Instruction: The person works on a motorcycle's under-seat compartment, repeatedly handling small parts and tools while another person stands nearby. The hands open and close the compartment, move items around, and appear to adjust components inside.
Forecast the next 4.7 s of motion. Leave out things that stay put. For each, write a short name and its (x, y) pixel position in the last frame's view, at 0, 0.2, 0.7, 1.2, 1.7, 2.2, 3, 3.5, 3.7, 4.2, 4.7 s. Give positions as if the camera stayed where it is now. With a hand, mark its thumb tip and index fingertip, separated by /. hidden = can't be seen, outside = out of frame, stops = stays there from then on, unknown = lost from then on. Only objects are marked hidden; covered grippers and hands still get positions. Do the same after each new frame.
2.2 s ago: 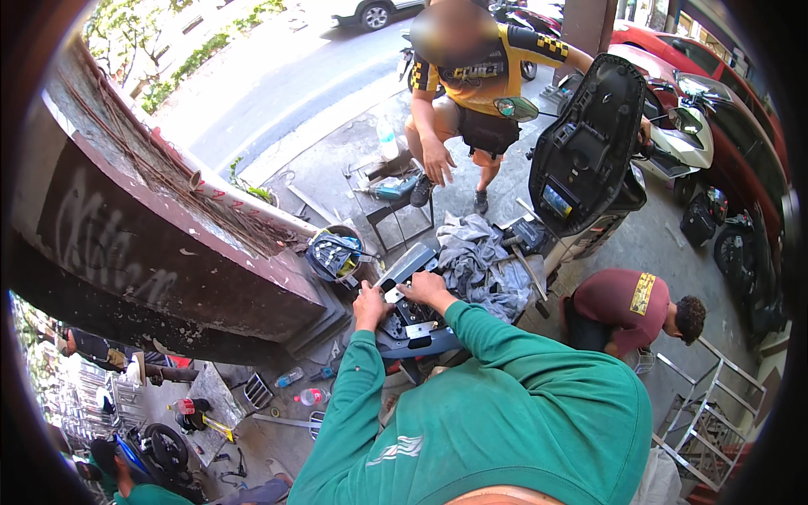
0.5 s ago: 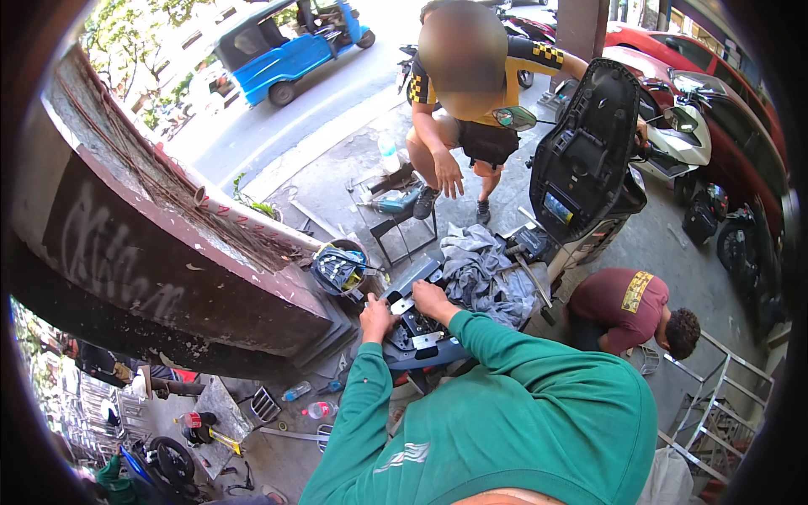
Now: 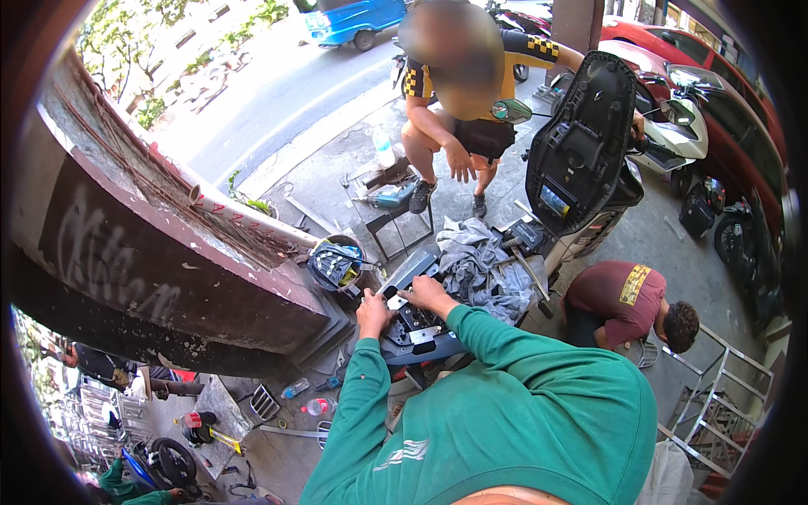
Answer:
flat silver metal plate with holes: (398, 302) (398, 301) (399, 300) (400, 300) (396, 301) (399, 301) (399, 301) (410, 294) (410, 293) (409, 293) (471, 252)
left hand: (396, 314)/(384, 301) (395, 313)/(383, 300) (396, 313)/(384, 299) (396, 314)/(385, 300) (394, 315)/(382, 301) (394, 314)/(382, 300) (394, 314)/(381, 301) (396, 313)/(384, 302) (401, 308)/(393, 297) (409, 309)/(401, 300) (402, 333)/(398, 329)
right hand: (403, 290)/(416, 289) (410, 292)/(414, 293) (408, 293)/(417, 291) (405, 290)/(415, 286) (408, 292)/(415, 293) (462, 261)/(458, 270) (513, 266)/(513, 258) (514, 266)/(516, 261) (472, 278)/(472, 273) (423, 295)/(425, 292) (468, 258)/(474, 260)

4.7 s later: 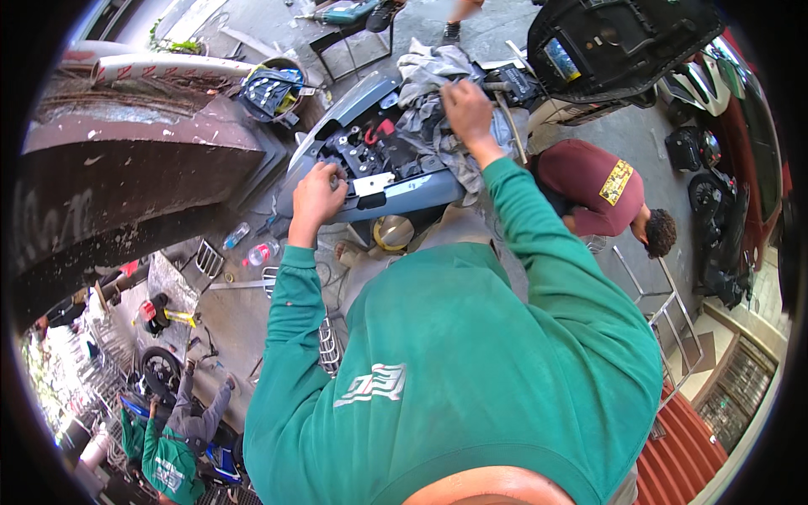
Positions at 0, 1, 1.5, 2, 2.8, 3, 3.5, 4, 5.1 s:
left hand: (345, 181)/(340, 175) (367, 191)/(362, 173) stops
right hand: (439, 93)/(447, 96) (392, 169)/(397, 163) (391, 171)/(400, 166) (385, 171)/(397, 167) (386, 166)/(404, 166) (384, 169)/(403, 170) (385, 167)/(402, 166) stops

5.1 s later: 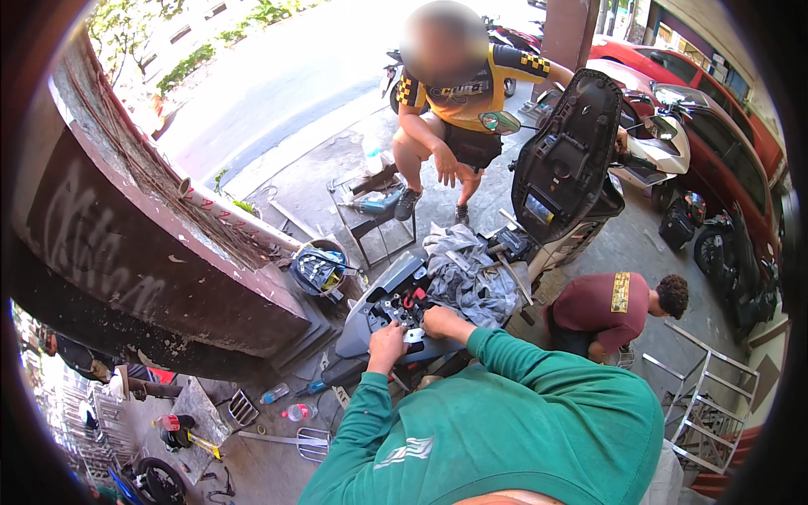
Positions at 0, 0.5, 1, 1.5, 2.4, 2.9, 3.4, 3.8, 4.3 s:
flat silver metal plate with holes: (414, 336) (414, 335) (413, 335) (414, 335) (418, 319) (446, 278) (444, 255) (423, 355) (338, 458)
left hand: (407, 346)/(406, 332) (407, 346)/(406, 332) (406, 345)/(406, 332) (406, 345)/(406, 332) (419, 327)/(410, 317) (443, 286)/(440, 273) (450, 271)/(454, 260) (429, 354)/(425, 366) (341, 468)/(330, 465)
right hand: (422, 327)/(432, 324) (422, 329)/(431, 327) (422, 327)/(432, 325) (423, 329)/(432, 327) (489, 280)/(488, 281) (492, 280)/(495, 277) (492, 283)/(493, 278) (459, 329)/(459, 337) (351, 459)/(338, 443)

